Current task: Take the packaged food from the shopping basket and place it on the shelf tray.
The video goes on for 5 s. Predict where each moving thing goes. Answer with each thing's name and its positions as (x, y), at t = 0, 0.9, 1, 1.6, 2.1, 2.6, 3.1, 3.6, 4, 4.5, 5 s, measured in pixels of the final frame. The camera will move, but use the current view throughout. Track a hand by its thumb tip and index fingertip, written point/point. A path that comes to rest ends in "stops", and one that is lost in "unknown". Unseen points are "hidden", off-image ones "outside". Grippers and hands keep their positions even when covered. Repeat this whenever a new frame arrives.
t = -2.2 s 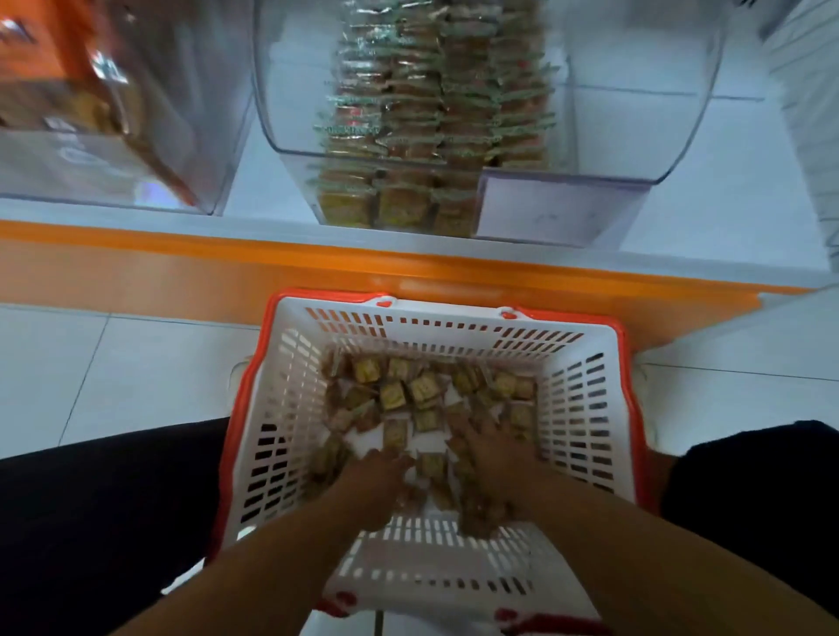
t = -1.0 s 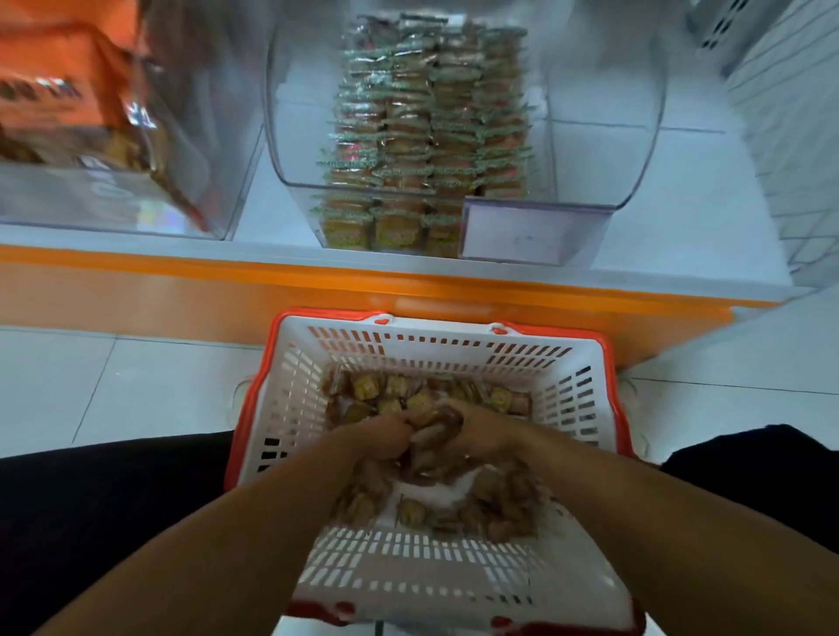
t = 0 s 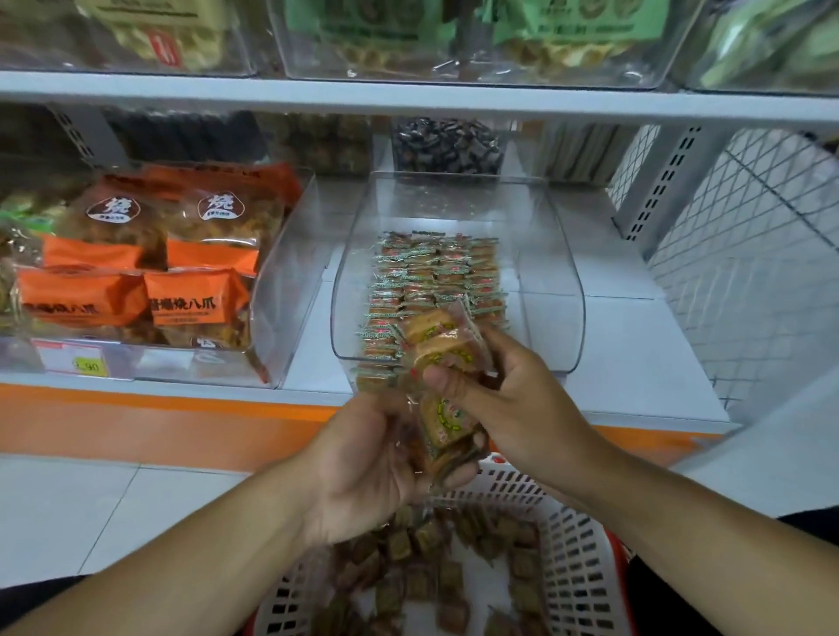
bunch of small wrapped snacks: (439, 387) (434, 359) (433, 356) (434, 357) (423, 377) (421, 367) (476, 243) (440, 311) (441, 324) (435, 283) (461, 305)
left hand: (430, 426)/(476, 411) (459, 408)/(462, 387) (466, 412)/(449, 386) (451, 400)/(430, 378) (402, 366)/(426, 379) (375, 319)/(448, 348) (426, 245)/(464, 302) (449, 291)/(451, 290) (458, 304)/(451, 298) (442, 301)/(427, 258) (475, 319)/(452, 267)
right hand: (430, 370)/(424, 334) (448, 342)/(426, 310) (445, 344)/(428, 301) (452, 357)/(444, 296) (446, 372)/(424, 360) (414, 377)/(404, 352) (466, 272)/(479, 222) (519, 267)/(516, 253) (519, 266)/(515, 240) (431, 259)/(436, 245) (464, 347)/(446, 283)

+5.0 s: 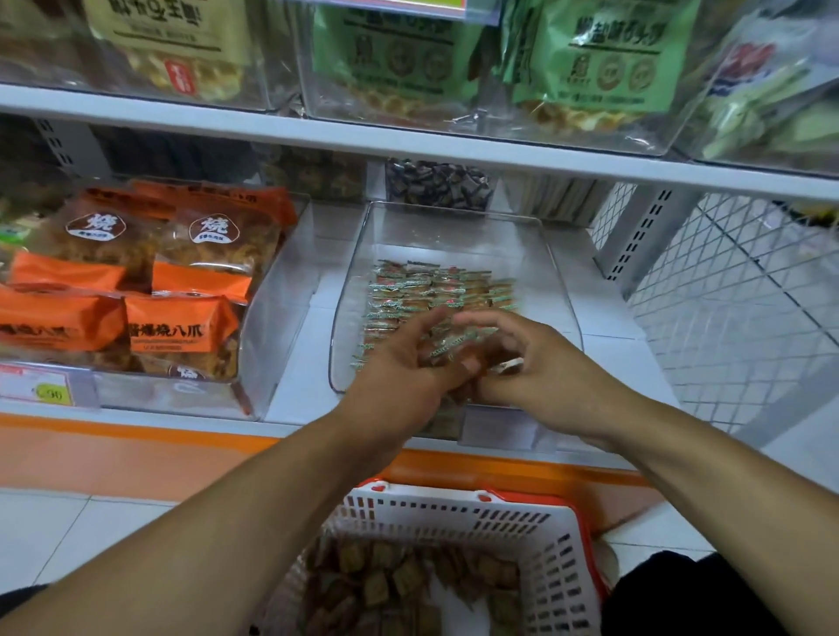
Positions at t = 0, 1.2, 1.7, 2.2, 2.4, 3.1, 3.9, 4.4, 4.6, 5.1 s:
bunch of small wrapped snacks: (461, 345) (504, 313) (506, 315) (506, 313) (506, 313) (506, 313) (506, 313) (506, 313) (506, 313) hidden
bunch of small wrapped snacks: hidden hidden hidden hidden hidden outside (403, 603) (465, 467) (462, 421) (458, 346)
left hand: (476, 360)/(452, 305) (486, 425)/(458, 388) (475, 431)/(458, 375) outside/(372, 608) outside outside outside/(400, 598) (460, 531)/(445, 456) (475, 481)/(444, 394) (442, 338)/(458, 293)
right hand: (464, 388)/(447, 322) (497, 340)/(502, 297) (513, 335)/(510, 290) outside/(484, 634) outside outside (405, 576)/(405, 565) (475, 453)/(471, 447) (470, 412)/(468, 401) (458, 338)/(445, 313)

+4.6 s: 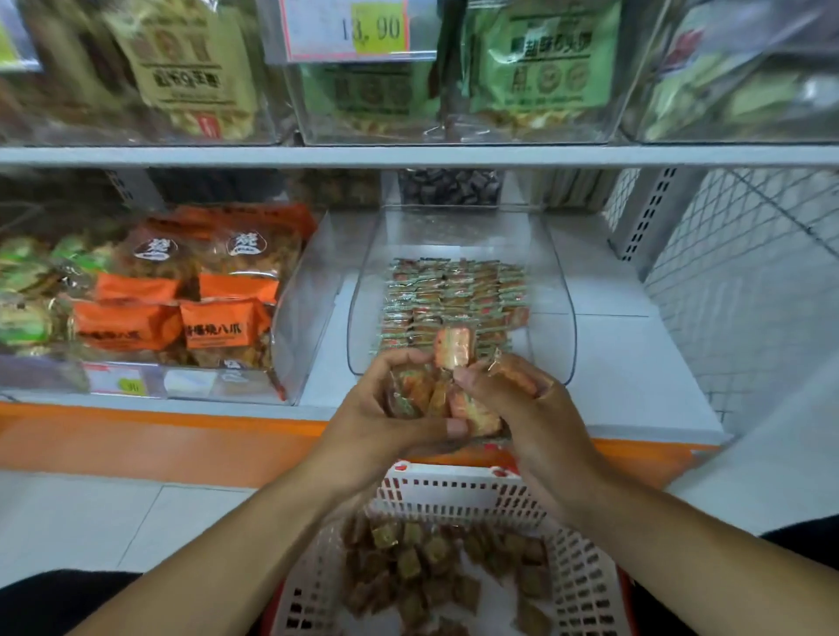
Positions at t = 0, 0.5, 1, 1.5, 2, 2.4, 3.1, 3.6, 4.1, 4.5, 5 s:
bunch of small wrapped snacks: (452, 387) (447, 324) (450, 326) (449, 311) (431, 311) (427, 293) (451, 334) (452, 339) (440, 297) (442, 314) (445, 309)
left hand: (463, 435)/(439, 367) (432, 318)/(448, 279) (434, 321)/(450, 314) (429, 308)/(440, 304) (446, 305)/(456, 298) (424, 294)/(432, 291) (441, 308)/(457, 337) (451, 294)/(467, 327) (436, 283)/(447, 290) (430, 307)/(427, 317) (432, 301)/(431, 306)
right hand: (454, 377)/(460, 372) (442, 316)/(435, 296) (436, 323)/(432, 276) (451, 278)/(453, 279) (440, 264)/(429, 286) (477, 285)/(475, 258) (497, 345)/(457, 301) (479, 349)/(445, 298) (469, 295)/(448, 287) (484, 326)/(467, 279) (475, 312)/(454, 281)

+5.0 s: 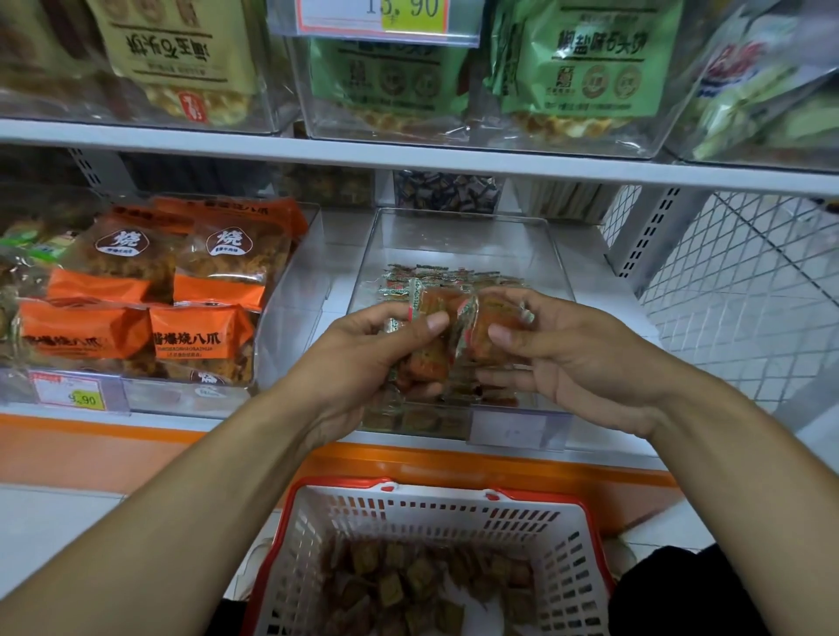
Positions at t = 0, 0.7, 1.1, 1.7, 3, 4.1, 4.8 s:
bunch of small wrapped snacks: (456, 330) (471, 328) (466, 334) (450, 357) (471, 329) (448, 365) (470, 397)
left hand: (446, 324)/(440, 326) (445, 328)/(470, 343) (462, 328)/(470, 340) (441, 342)/(449, 317) (437, 306)/(433, 335) (461, 313)/(476, 335) (497, 430)/(479, 311)
right hand: (491, 336)/(464, 298) (473, 333)/(495, 256) (441, 359)/(476, 289) (496, 363)/(454, 337) (526, 341)/(528, 296) (470, 421)/(446, 309) (498, 428)/(472, 369)

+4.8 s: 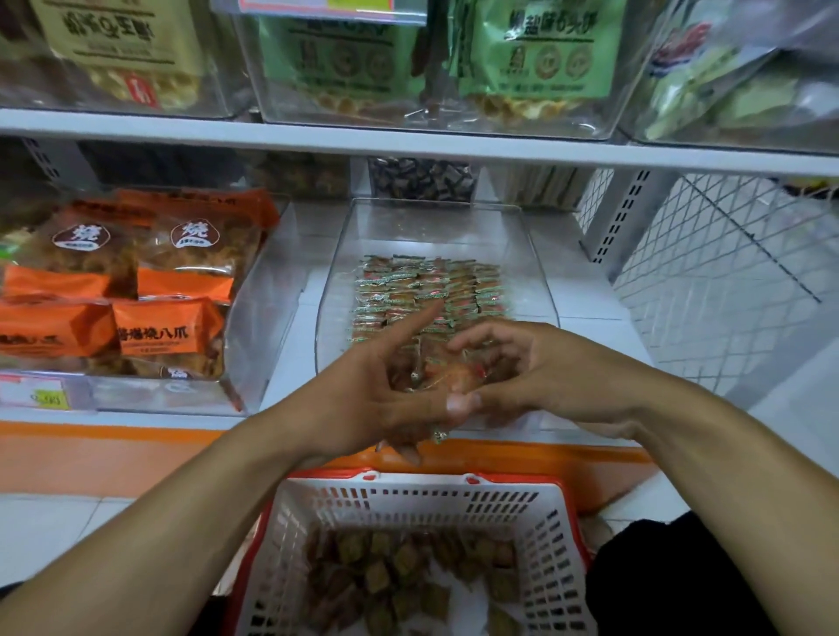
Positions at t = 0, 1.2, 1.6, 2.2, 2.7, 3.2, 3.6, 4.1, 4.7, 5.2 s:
bunch of small wrapped snacks: (439, 380) (426, 373) (410, 376) (407, 366) (429, 346) (424, 393) (433, 413) (513, 314) (508, 354) (488, 359)
left hand: (464, 411)/(448, 296) (387, 298)/(420, 313) (369, 301)/(400, 291) (379, 323)/(405, 276) (400, 293)/(455, 313) (434, 428)/(452, 320) (428, 304)/(415, 331) (461, 353)/(449, 311) (461, 444)/(459, 384) (449, 441)/(446, 381)
right hand: (466, 409)/(442, 354) (446, 387)/(418, 363) (431, 410)/(411, 338) (420, 409)/(402, 335) (418, 386)/(433, 301) (442, 420)/(406, 333) (433, 436)/(402, 353) (503, 330)/(485, 246) (533, 370)/(501, 326) (509, 367)/(510, 372)

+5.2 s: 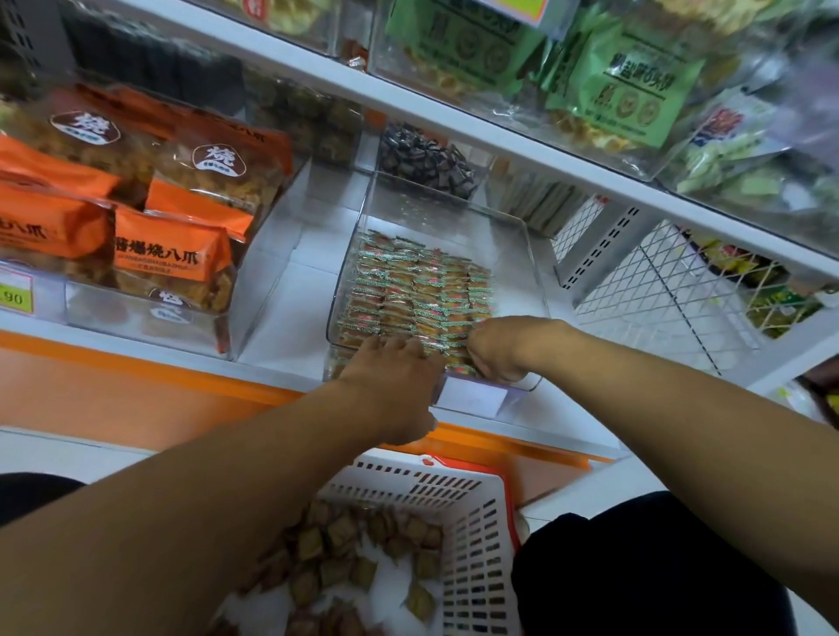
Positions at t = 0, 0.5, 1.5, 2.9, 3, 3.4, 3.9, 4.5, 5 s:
bunch of small wrapped snacks: hidden outside outside (406, 454) (420, 431) (446, 372) (478, 351) (494, 332) (461, 310)
left hand: (434, 418)/(436, 363) (376, 427)/(388, 412) outside/(314, 617) (384, 421)/(397, 445) (410, 384)/(412, 413) (424, 403)/(424, 372) (445, 366)/(448, 373) (450, 355)/(457, 348) (451, 333)/(403, 291)
right hand: (492, 362)/(496, 366) (426, 530)/(425, 525) outside/(349, 606) (418, 463)/(394, 436) (417, 449)/(397, 411) (433, 375)/(415, 348) (458, 330)/(468, 298) (468, 324)/(491, 294) (477, 310)/(454, 283)

